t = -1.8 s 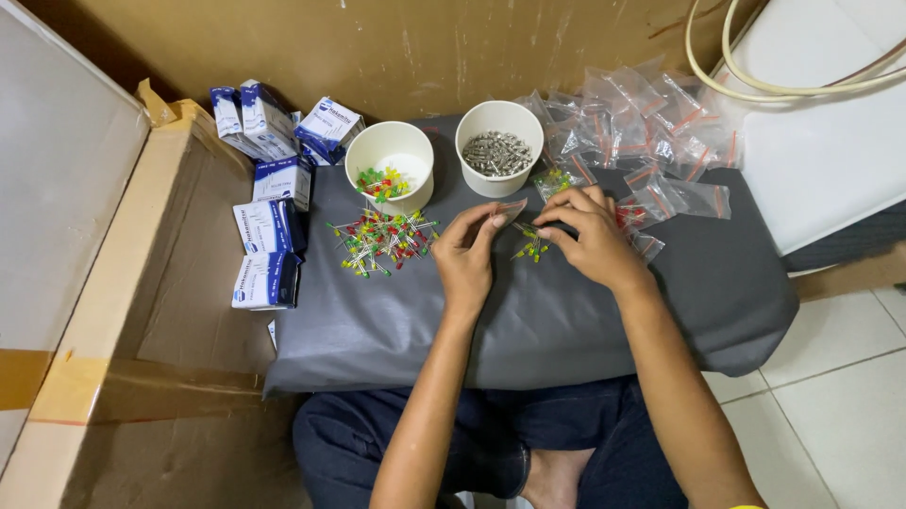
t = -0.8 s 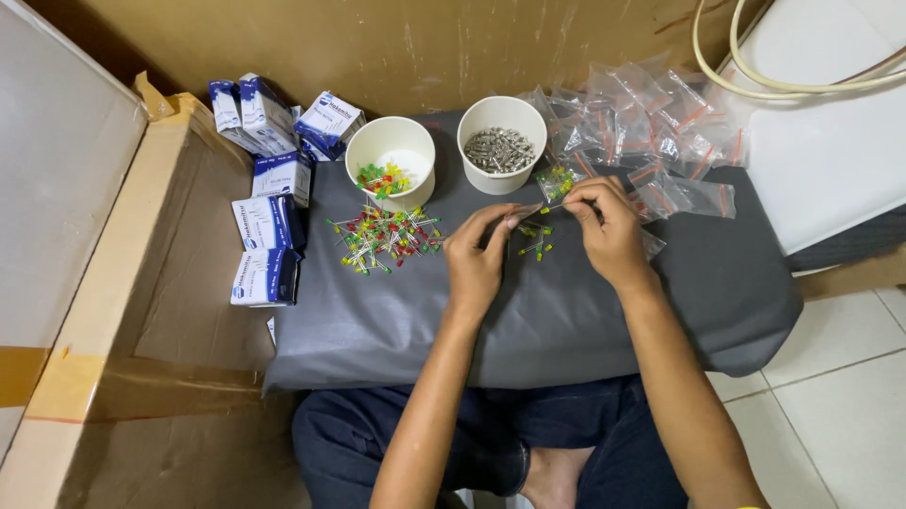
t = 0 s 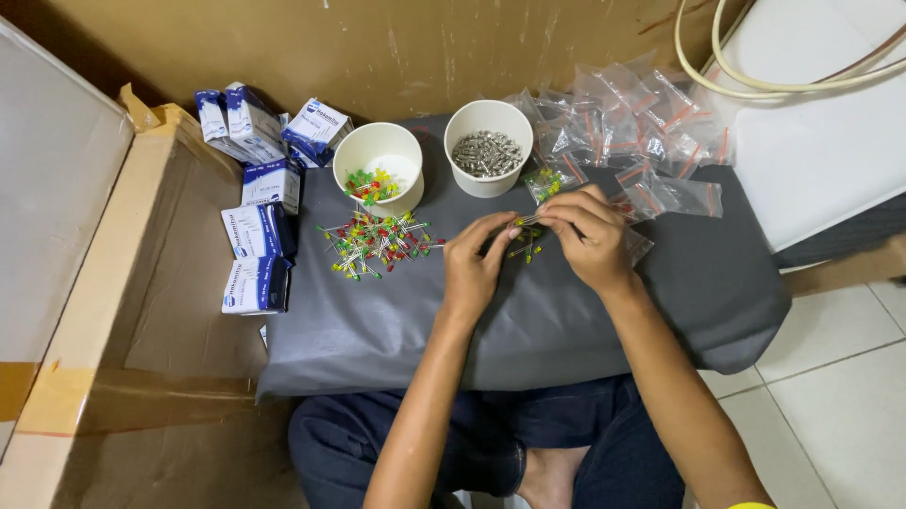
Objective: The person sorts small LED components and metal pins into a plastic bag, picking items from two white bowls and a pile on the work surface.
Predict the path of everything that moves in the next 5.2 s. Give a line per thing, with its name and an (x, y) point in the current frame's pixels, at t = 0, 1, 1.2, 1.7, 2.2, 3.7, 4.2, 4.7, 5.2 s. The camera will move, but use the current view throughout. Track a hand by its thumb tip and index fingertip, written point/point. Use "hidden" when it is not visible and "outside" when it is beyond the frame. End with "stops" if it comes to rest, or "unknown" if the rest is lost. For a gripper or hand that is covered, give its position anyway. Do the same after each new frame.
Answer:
small clear zip bag: (520, 229) (489, 214) (487, 212) (490, 215) (475, 211) (519, 226) (498, 213) (477, 213) (501, 225)
yellow LED: hidden hidden hidden hidden (516, 264) (530, 218) hidden hidden hidden
left hand: (518, 229)/(517, 217) (479, 212)/(476, 199) (479, 213)/(474, 202) (485, 216)/(481, 210) (470, 209)/(467, 198) (520, 228)/(520, 219) (497, 216)/(494, 203) (477, 212)/(471, 198) (500, 220)/(492, 212)
right hand: (538, 212)/(539, 215) (525, 245)/(524, 237) (524, 252)/(527, 247) (531, 224)/(534, 226) (525, 263)/(526, 258) (536, 210)/(534, 211) (531, 217)/(533, 196) (509, 249)/(505, 243) (546, 202)/(546, 206)

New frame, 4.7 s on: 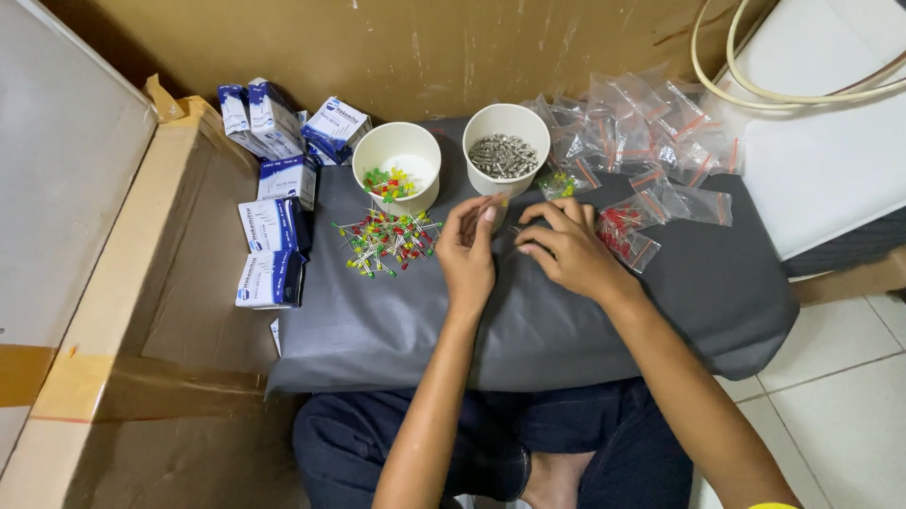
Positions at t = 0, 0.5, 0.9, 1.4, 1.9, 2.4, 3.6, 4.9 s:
small clear zip bag: (495, 212) (517, 225) (537, 229) (541, 230) (535, 229) (533, 228) (538, 232) (508, 211)
left hand: (495, 211)/(490, 197) (517, 220)/(510, 212) (537, 231)/(534, 218) (537, 232)/(538, 218) (532, 228)/(532, 216) (531, 226)/(529, 214) (538, 231)/(540, 227) (499, 212)/(501, 201)
right hand: (524, 249)/(520, 243) (565, 202)/(564, 207) (574, 204)/(568, 208) (565, 206)/(561, 210) (551, 217)/(547, 214) (552, 222)/(543, 214) (557, 210)/(560, 212) (538, 231)/(539, 227)

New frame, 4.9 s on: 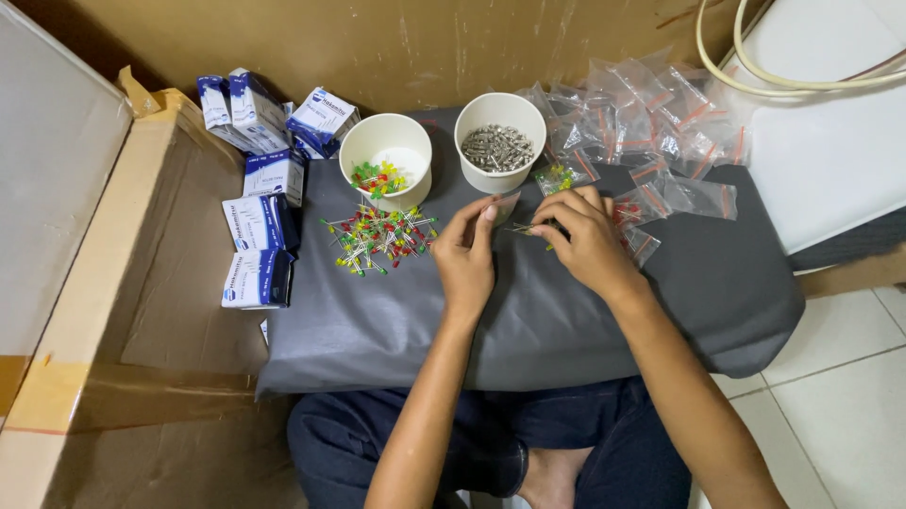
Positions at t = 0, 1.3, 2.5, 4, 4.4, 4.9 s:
small clear zip bag: (503, 209) (529, 226) (535, 226) (522, 220) (534, 224) (536, 228)
left hand: (493, 210)/(495, 199) (528, 227)/(531, 219) (521, 222)/(524, 218) (514, 218)/(515, 214) (527, 224)/(529, 219) (530, 228)/(531, 218)
right hand: (534, 229)/(536, 225) (543, 220)/(541, 219) (555, 210)/(562, 207) (567, 197)/(562, 198) (577, 197)/(571, 201) (566, 202)/(563, 207)

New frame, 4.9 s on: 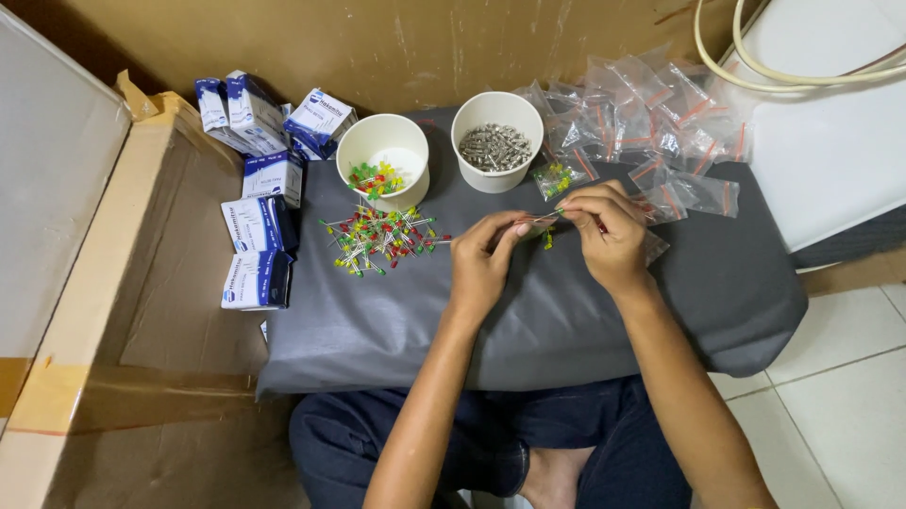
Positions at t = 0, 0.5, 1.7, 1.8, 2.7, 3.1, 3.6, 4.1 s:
small clear zip bag: (534, 228) (529, 227) (503, 209) (504, 209) (510, 214) (506, 213) (509, 214) (531, 231)
yellow LED: hidden hidden hidden hidden hidden (540, 241) (538, 234) (545, 222)
left hand: (527, 228)/(529, 218) (524, 227)/(525, 218) (493, 211)/(494, 202) (493, 211)/(494, 203) (499, 214)/(501, 206) (493, 214)/(497, 207) (498, 216)/(500, 208) (530, 231)/(530, 226)
right hand: (563, 202)/(560, 207) (544, 216)/(536, 211) (553, 227)/(551, 223) (552, 227)/(551, 224) (550, 212)/(549, 214) (550, 237)/(551, 230) (542, 227)/(546, 227) (550, 216)/(551, 220)

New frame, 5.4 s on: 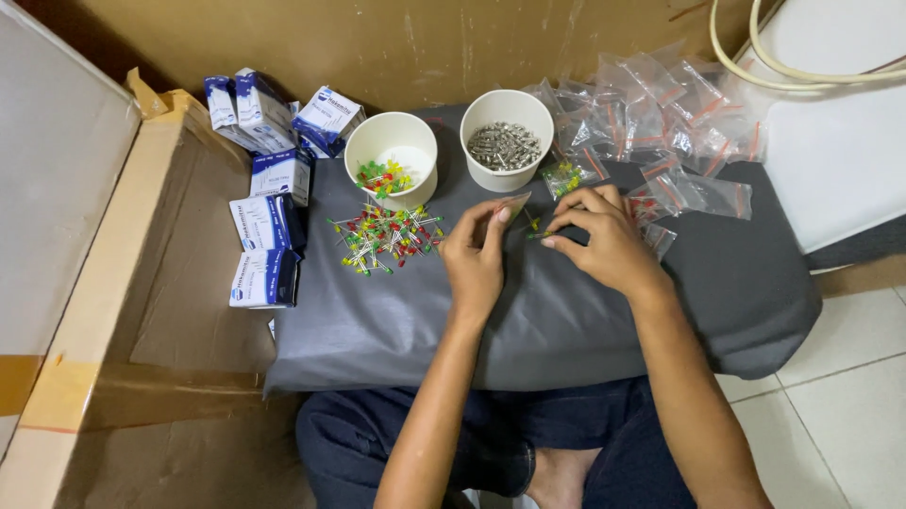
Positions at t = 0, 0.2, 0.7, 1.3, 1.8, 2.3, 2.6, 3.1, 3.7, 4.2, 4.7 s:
small clear zip bag: (514, 209) (517, 212) (523, 214) (522, 217) (533, 224) (537, 228) (537, 228) (537, 225) (540, 228) (537, 225) (513, 214)
green LED: (535, 236) (531, 235) (536, 240) (538, 225) (551, 212) (549, 219) (546, 222) (546, 219) hidden hidden hidden
left hand: (507, 213)/(506, 206) (512, 214)/(510, 206) (514, 215)/(512, 210) (514, 216)/(513, 211) (530, 226)/(527, 222) (540, 231)/(538, 227) (539, 231)/(538, 224) (538, 227)/(534, 220) (542, 233)/(541, 226) (538, 232)/(539, 225) (505, 211)/(508, 203)
right hand: (551, 240)/(552, 231) (548, 236)/(547, 230) (545, 235)/(545, 231) (549, 225)/(549, 224) (563, 207)/(563, 211) (566, 205)/(557, 212) (560, 210)/(550, 215) (558, 216)/(560, 214) (556, 221)/(564, 215) (547, 221)/(542, 212) (543, 238)/(539, 225)

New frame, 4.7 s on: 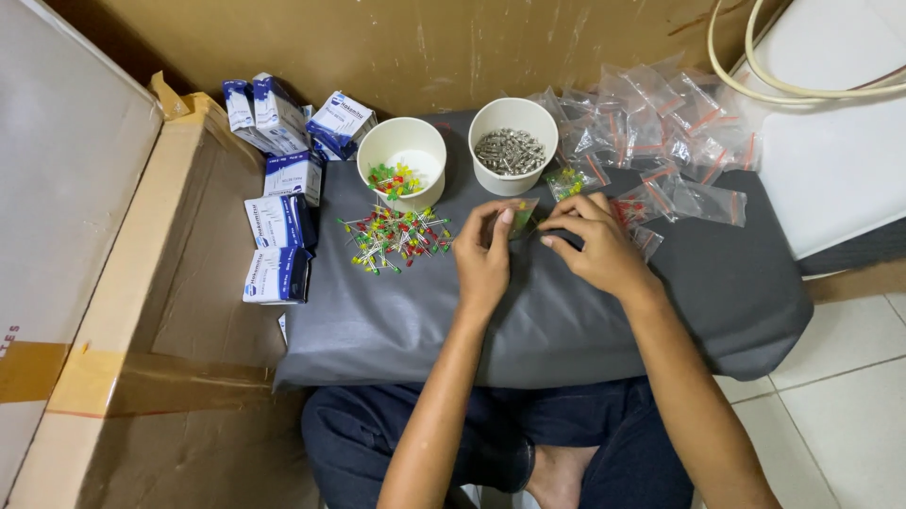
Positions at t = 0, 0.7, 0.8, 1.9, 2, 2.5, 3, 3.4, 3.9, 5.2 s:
yellow LED: hidden (552, 215) (548, 210) (555, 194) (551, 198) (546, 204) (538, 209) hidden hidden hidden
left hand: (512, 213)/(514, 205) (514, 216)/(517, 212) (517, 217)/(518, 213) (526, 221)/(523, 204) (525, 221)/(524, 203) (528, 220)/(526, 202) (533, 223)/(532, 210) (522, 216)/(518, 206) (508, 210)/(504, 199) (515, 213)/(509, 201)
right hand: (548, 240)/(544, 228) (557, 216)/(550, 209) (558, 206)/(550, 205) (556, 198)/(560, 190) (553, 196)/(556, 193) (548, 201)/(549, 198) (543, 205)/(538, 203) (551, 209)/(547, 196) (543, 227)/(542, 224) (545, 214)/(542, 219)

